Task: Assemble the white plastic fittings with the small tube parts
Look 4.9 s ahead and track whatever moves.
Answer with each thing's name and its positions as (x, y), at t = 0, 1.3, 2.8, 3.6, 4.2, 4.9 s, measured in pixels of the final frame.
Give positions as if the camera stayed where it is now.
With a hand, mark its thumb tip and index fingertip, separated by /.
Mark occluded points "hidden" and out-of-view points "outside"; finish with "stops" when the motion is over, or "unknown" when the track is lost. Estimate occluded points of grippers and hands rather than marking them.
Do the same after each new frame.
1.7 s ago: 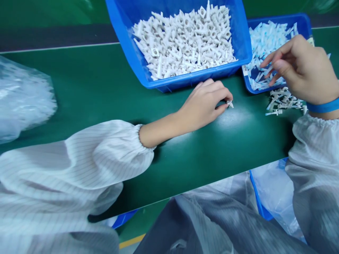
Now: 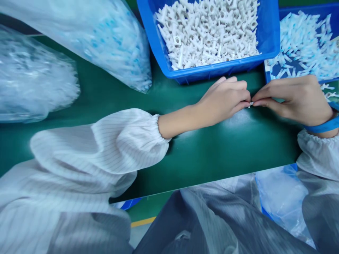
left hand: (249, 101)/(246, 105) (244, 101)/(241, 109) (246, 104)/(242, 107) (224, 48)/(230, 43) (231, 34)/(241, 50) unknown
right hand: (254, 101)/(250, 105) (258, 104)/(253, 115) unknown

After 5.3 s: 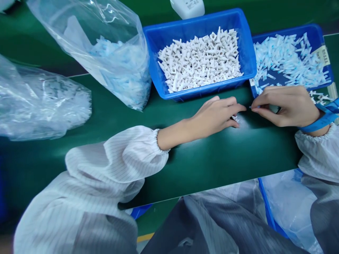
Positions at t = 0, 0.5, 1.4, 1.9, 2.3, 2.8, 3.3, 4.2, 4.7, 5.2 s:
small light blue tube: (251, 107) (245, 116) hidden hidden hidden hidden hidden hidden hidden hidden
left hand: (236, 123)/(243, 110) (234, 117)/(236, 117) (234, 117)/(238, 116) (236, 117)/(236, 121) (235, 117)/(237, 121) (237, 117)/(236, 125) (238, 117)/(236, 123) (208, 73)/(218, 63) (202, 76)/(213, 73) (226, 61)/(240, 50)
right hand: (252, 107)/(251, 114) (247, 115)/(240, 122) (243, 117)/(236, 120) (243, 116)/(238, 120) (245, 116)/(240, 123) (246, 115)/(239, 121) (250, 115)/(244, 121) unknown

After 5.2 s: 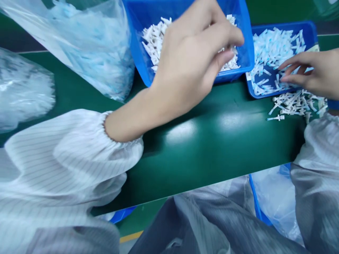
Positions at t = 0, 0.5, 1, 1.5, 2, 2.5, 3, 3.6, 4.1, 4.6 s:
white plastic fitting: (235, 51) (238, 108) (235, 104) (235, 106) (234, 108) (236, 111) (237, 111) (237, 112) hidden hidden
left hand: (224, 50)/(238, 40) (232, 109)/(234, 112) (231, 107)/(239, 106) (235, 109)/(231, 108) (232, 111)/(230, 108) (234, 111)/(232, 111) (235, 113)/(233, 112) (235, 112)/(233, 112) stops
right hand: (273, 77)/(275, 72) (278, 68)/(289, 71) (271, 76)/(281, 76) (250, 113)/(249, 115) (236, 114)/(239, 115) (237, 111)/(230, 114) (236, 107)/(232, 115) (237, 109)/(234, 115) (239, 107)/(236, 113) (244, 105)/(236, 114)

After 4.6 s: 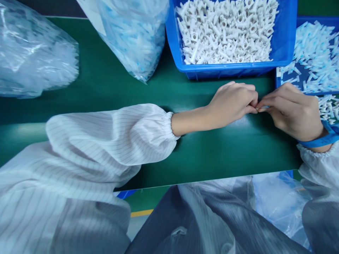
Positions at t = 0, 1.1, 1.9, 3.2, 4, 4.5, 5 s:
small light blue tube: (264, 108) (263, 111) (264, 109) (259, 108) (309, 102) hidden hidden
left hand: (252, 108)/(251, 110) (252, 108)/(250, 112) (251, 108)/(251, 111) (251, 108)/(247, 110) (276, 45)/(264, 60) (219, 59)/(222, 60) (232, 38)/(239, 43)
right hand: (265, 103)/(256, 111) (268, 105)/(252, 112) (257, 111)/(253, 111) (256, 106)/(251, 112) (292, 111)/(305, 118) (286, 86)/(283, 85) (279, 87)/(279, 84)

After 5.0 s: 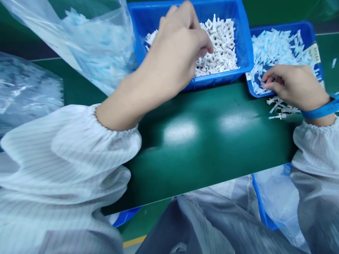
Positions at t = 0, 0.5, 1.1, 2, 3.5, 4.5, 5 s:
small light blue tube: (263, 84) (269, 82) (265, 90) (259, 102) hidden hidden hidden
left hand: (203, 52)/(211, 54) (231, 95)/(233, 102) (235, 108)/(234, 108) (245, 109)/(243, 109) (242, 109)/(242, 109) (251, 102)/(242, 101) (251, 99)/(241, 102)
right hand: (259, 86)/(259, 84) (261, 85)/(261, 85) (246, 107)/(243, 109) (248, 107)/(247, 109) (240, 105)/(239, 110) (240, 102)/(240, 103) (241, 103)/(238, 106)

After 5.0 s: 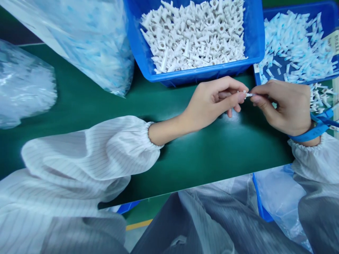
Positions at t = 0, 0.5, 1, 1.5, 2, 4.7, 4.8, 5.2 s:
left hand: (259, 95)/(247, 98) (248, 93)/(244, 98) (251, 92)/(246, 99) (254, 97)/(249, 100) (241, 98)/(247, 98) (192, 40)/(195, 38) (193, 37)/(193, 29) (214, 46)/(222, 20)
right hand: (246, 99)/(242, 102) (244, 99)/(235, 101) (246, 97)/(237, 101) (246, 97)/(240, 101) (248, 100)/(246, 97) unknown

